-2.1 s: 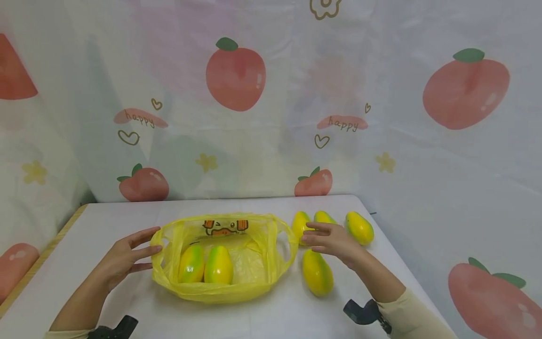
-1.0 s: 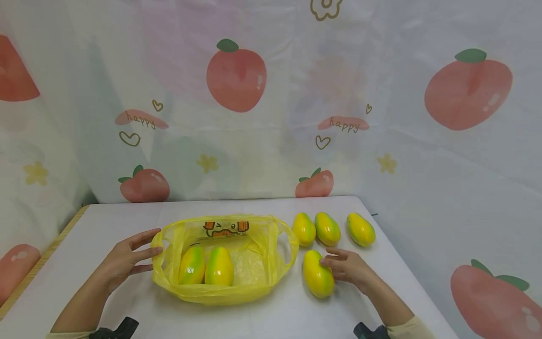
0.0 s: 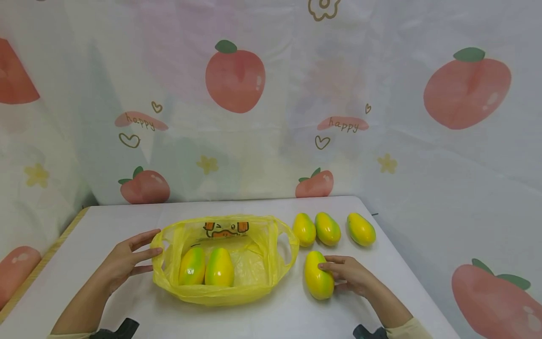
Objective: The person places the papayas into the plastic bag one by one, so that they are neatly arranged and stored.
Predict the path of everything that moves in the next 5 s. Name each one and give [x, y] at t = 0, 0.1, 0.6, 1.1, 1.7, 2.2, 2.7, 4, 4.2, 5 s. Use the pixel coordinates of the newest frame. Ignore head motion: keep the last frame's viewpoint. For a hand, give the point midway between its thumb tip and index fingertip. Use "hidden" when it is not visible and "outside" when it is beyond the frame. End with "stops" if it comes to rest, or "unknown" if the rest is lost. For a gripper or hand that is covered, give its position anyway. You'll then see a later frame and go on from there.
yellow-green papaya: [318, 275] [318, 275] [318, 275] [318, 276] [319, 272] [317, 266] [316, 260] [290, 247] [286, 247] [272, 252]
right hand: [329, 261] [329, 261] [329, 261] [328, 261] [329, 257] [328, 252] [327, 246] [302, 233] [299, 234] [284, 239]

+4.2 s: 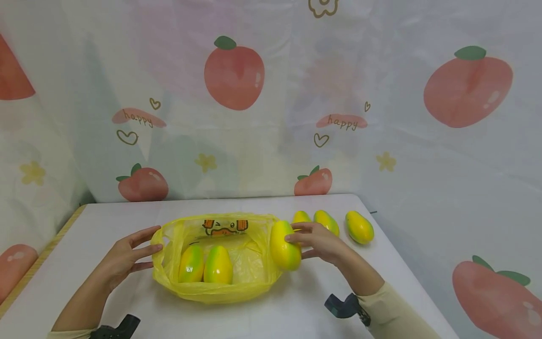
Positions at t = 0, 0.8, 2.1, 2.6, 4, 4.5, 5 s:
yellow-green papaya: [285, 245] [272, 250] [256, 260] [252, 263] [249, 267] stops
right hand: [298, 232] [283, 237] [268, 245] [264, 249] [260, 257] stops

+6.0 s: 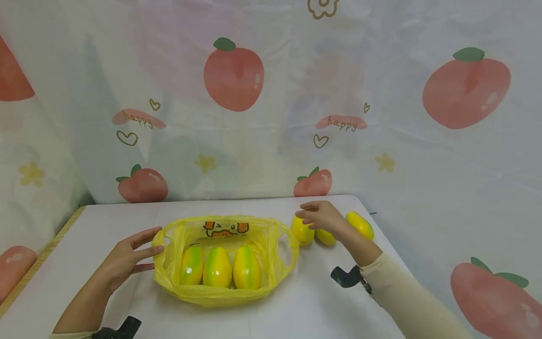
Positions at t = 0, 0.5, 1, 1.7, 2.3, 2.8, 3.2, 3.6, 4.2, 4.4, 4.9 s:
right hand: [308, 210] [352, 196] [370, 207] [378, 218] [379, 222] stops

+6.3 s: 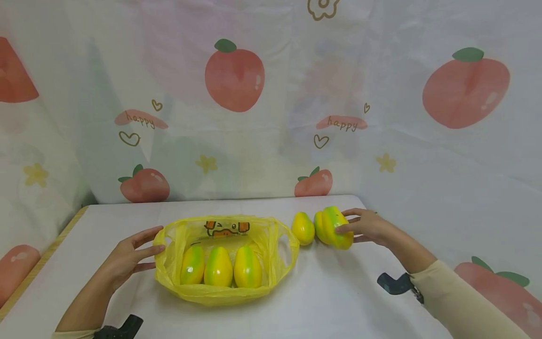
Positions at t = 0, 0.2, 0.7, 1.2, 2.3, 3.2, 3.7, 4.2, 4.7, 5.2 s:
yellow-green papaya: [338, 228] [332, 227] [312, 231] [292, 236] [263, 244] [266, 248] [267, 252] [263, 259] stops
right hand: [347, 223] [341, 223] [322, 226] [303, 231] [274, 238] [279, 241] [279, 246] [274, 252] stops

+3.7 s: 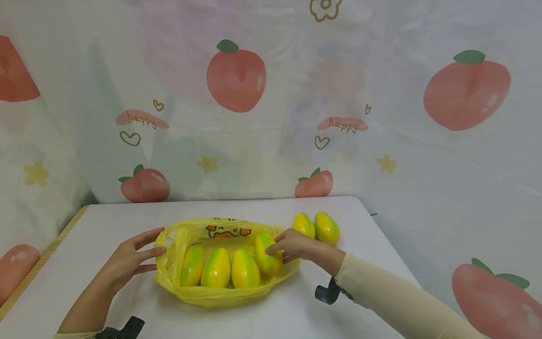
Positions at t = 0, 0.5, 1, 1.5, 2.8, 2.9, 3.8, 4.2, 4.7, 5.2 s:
yellow-green papaya: [268, 253] [264, 260] stops
right hand: [280, 247] [275, 253] [274, 254] [274, 252] [346, 204] [347, 206] [342, 220] [340, 224] stops

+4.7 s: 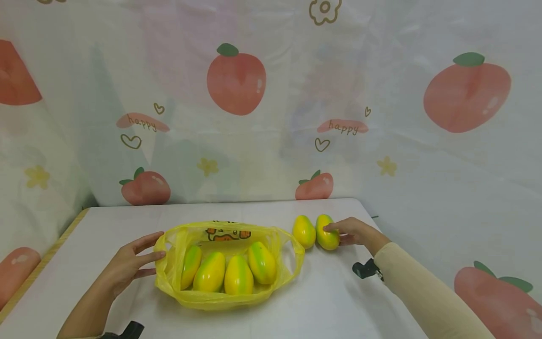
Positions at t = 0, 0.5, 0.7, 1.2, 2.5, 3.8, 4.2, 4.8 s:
yellow-green papaya: [328, 232] [329, 232] [330, 230] [322, 228] [284, 245] [274, 247] [264, 246] [252, 246]
right hand: [340, 228] [341, 229] [341, 228] [333, 225] [294, 240] [282, 240] [273, 238] [260, 239]

